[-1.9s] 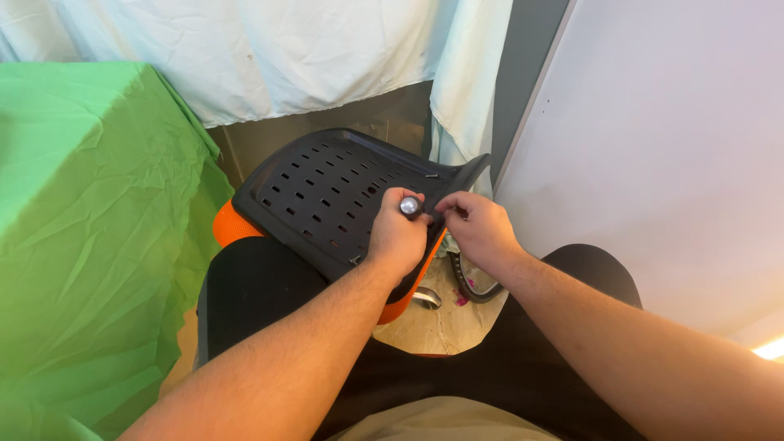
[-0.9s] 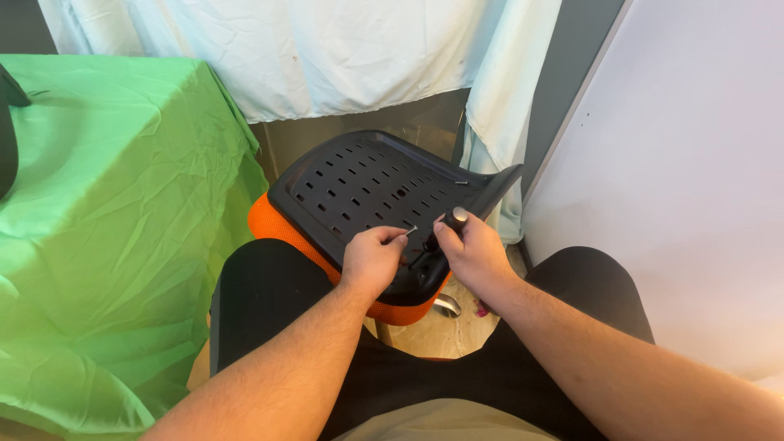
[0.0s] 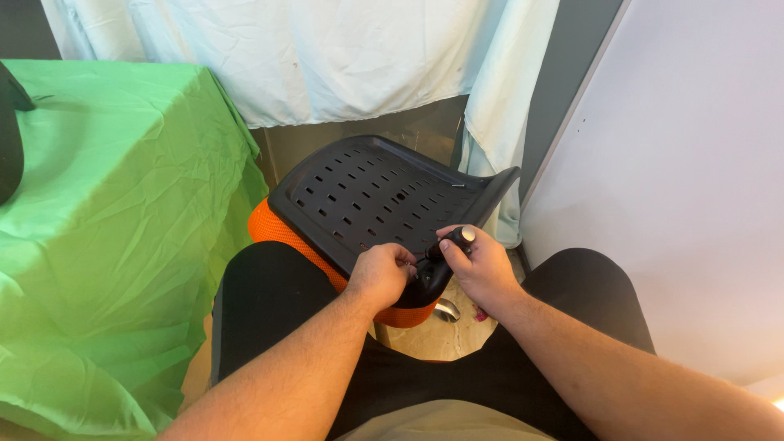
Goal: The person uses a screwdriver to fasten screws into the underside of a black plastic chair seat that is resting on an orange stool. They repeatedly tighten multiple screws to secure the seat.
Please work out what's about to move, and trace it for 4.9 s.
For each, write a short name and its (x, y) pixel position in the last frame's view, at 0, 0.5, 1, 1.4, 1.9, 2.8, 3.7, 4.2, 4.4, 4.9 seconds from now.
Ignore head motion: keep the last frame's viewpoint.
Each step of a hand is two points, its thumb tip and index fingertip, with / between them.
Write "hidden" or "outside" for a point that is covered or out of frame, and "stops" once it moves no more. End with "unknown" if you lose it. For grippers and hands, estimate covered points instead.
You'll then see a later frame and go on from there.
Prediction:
red and black screwdriver: (448, 244) (449, 245) (451, 246) (451, 245) (452, 247) (452, 248) (455, 229) (463, 193) (457, 198) (448, 202)
small metal screw: (412, 266) (414, 268) hidden hidden hidden (422, 268) hidden hidden (429, 259) (426, 258)
left hand: (411, 273)/(410, 266) (423, 276)/(421, 266) (427, 276)/(431, 273) (427, 288)/(428, 288) (425, 275)/(426, 265) (424, 270)/(425, 266) (430, 269)/(420, 266) (426, 266)/(429, 261) (430, 268)/(421, 267) (425, 265)/(426, 260)
right hand: (445, 244)/(441, 237) (443, 247)/(443, 237) (444, 249)/(443, 238) (446, 248)/(445, 239) (445, 247)/(446, 239) (445, 249)/(444, 243) (452, 219)/(452, 227) (469, 162)/(487, 147) (457, 168)/(473, 138) (448, 177)/(456, 147)

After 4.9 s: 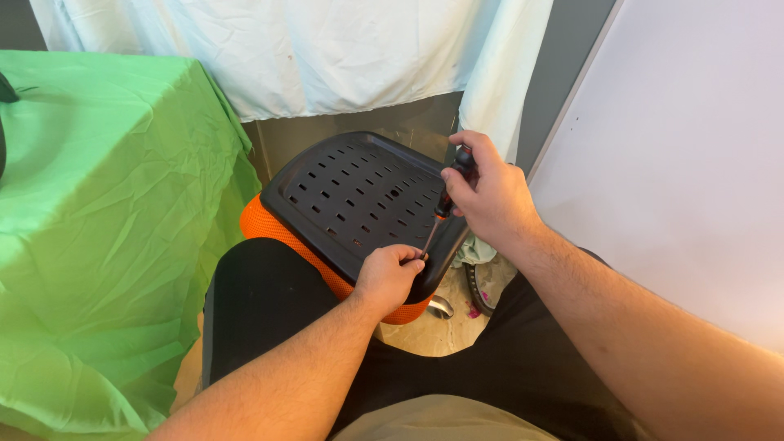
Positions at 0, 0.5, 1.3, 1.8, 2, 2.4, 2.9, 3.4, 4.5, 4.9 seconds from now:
red and black screwdriver: (446, 200) (426, 198) (427, 202) (428, 203) (430, 204) (434, 204) (423, 209) stops
left hand: (423, 264)/(423, 259) (423, 266)/(423, 263) (424, 270)/(423, 269) (429, 268)/(426, 265) (432, 270)/(420, 268) (433, 272)/(420, 270) (423, 270)/(422, 272) (424, 275)/(416, 276) (424, 272)/(422, 270) (427, 278)/(414, 274)
right hand: (446, 174)/(454, 144) (428, 181)/(425, 132) (433, 172)/(422, 134) (433, 172)/(421, 140) (432, 171)/(424, 138) (440, 166)/(426, 136) (430, 177)/(412, 142) (428, 184)/(424, 143) (426, 178)/(416, 141) (430, 175)/(422, 146)

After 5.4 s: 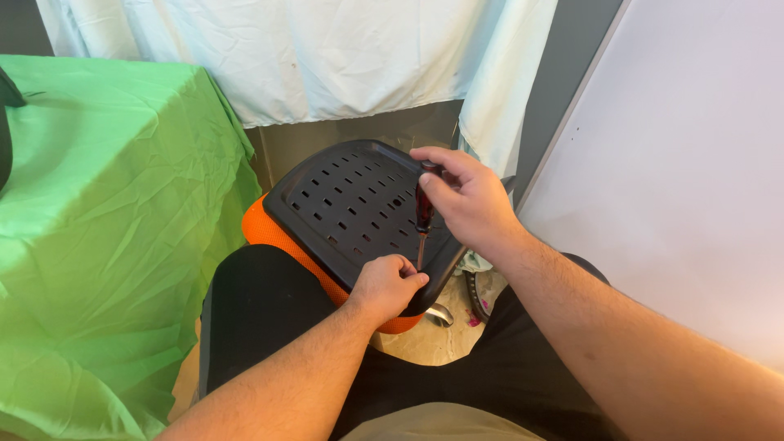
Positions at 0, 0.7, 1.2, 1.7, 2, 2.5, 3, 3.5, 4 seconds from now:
left hand: (423, 280)/(413, 282) (423, 278)/(412, 283) (423, 276)/(417, 273) (423, 281)/(411, 279) (424, 277)/(416, 272) (423, 284)/(414, 283) (424, 274)/(426, 270) (448, 225)/(439, 218) (439, 220)/(440, 214)
right hand: (429, 177)/(417, 154) (437, 170)/(424, 149) (444, 172)/(432, 147) (432, 176)/(420, 153) (430, 177)/(422, 152) (445, 172)/(429, 153) (435, 178)/(426, 147) (447, 169)/(428, 159) (456, 166)/(433, 165)

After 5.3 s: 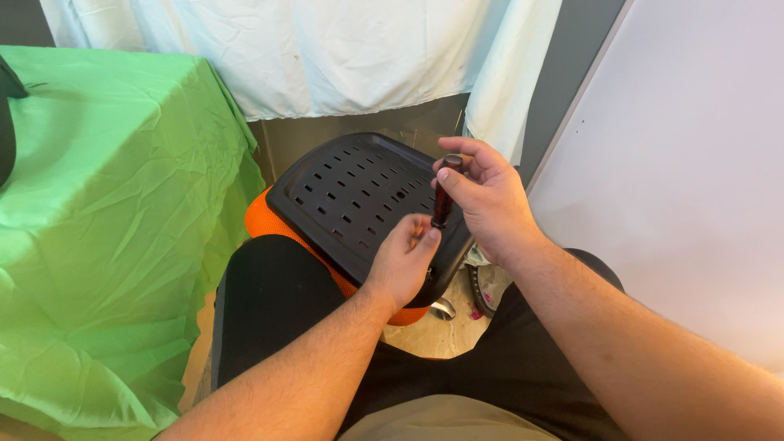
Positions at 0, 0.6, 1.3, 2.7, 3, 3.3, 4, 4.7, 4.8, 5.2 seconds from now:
left hand: (436, 232)/(434, 229) (429, 274)/(420, 274) (428, 275)/(419, 276) (426, 272)/(423, 267) (424, 275)/(418, 275) (426, 274)/(420, 270) stops

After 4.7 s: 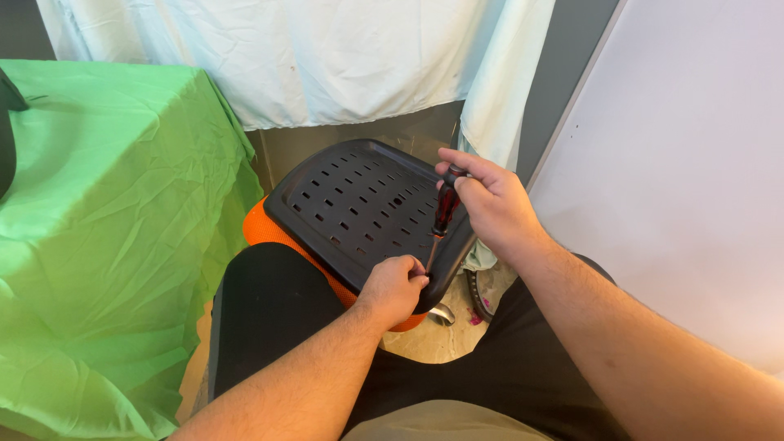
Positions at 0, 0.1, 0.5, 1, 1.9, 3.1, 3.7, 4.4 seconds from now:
left hand: (426, 279)/(421, 274) (427, 277)/(423, 272) (427, 277)/(423, 272) (428, 277)/(419, 274) (426, 279)/(422, 273) (449, 233)/(444, 217) (447, 234)/(441, 224) (439, 232)/(445, 228)
right hand: (454, 179)/(438, 154) (450, 185)/(442, 155) (451, 186)/(447, 157) (458, 178)/(447, 157) (450, 183)/(442, 157) (466, 170)/(449, 172) stops

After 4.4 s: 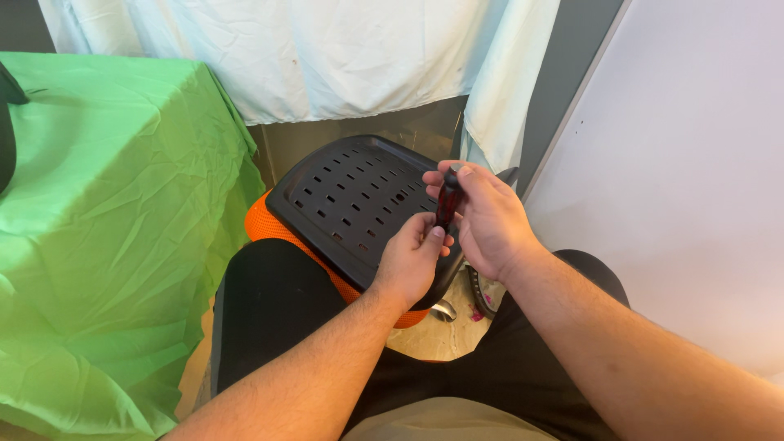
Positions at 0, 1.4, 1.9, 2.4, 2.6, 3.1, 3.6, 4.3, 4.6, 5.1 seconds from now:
left hand: (440, 228)/(447, 224) (444, 238)/(436, 228) (441, 234)/(436, 225) (442, 235)/(438, 224) (439, 232)/(449, 226) (442, 234)/(439, 225) (441, 237)/(436, 228) (426, 268)/(427, 267) (424, 279)/(425, 269) (449, 299)/(424, 265)
right hand: (462, 171)/(447, 167) (461, 167)/(443, 170) (457, 171)/(446, 169) (461, 171)/(445, 170) (467, 171)/(445, 172) (464, 171)/(448, 171) (459, 171)/(449, 171) (453, 178)/(450, 155) (456, 188)/(447, 152) (445, 202)/(442, 161)

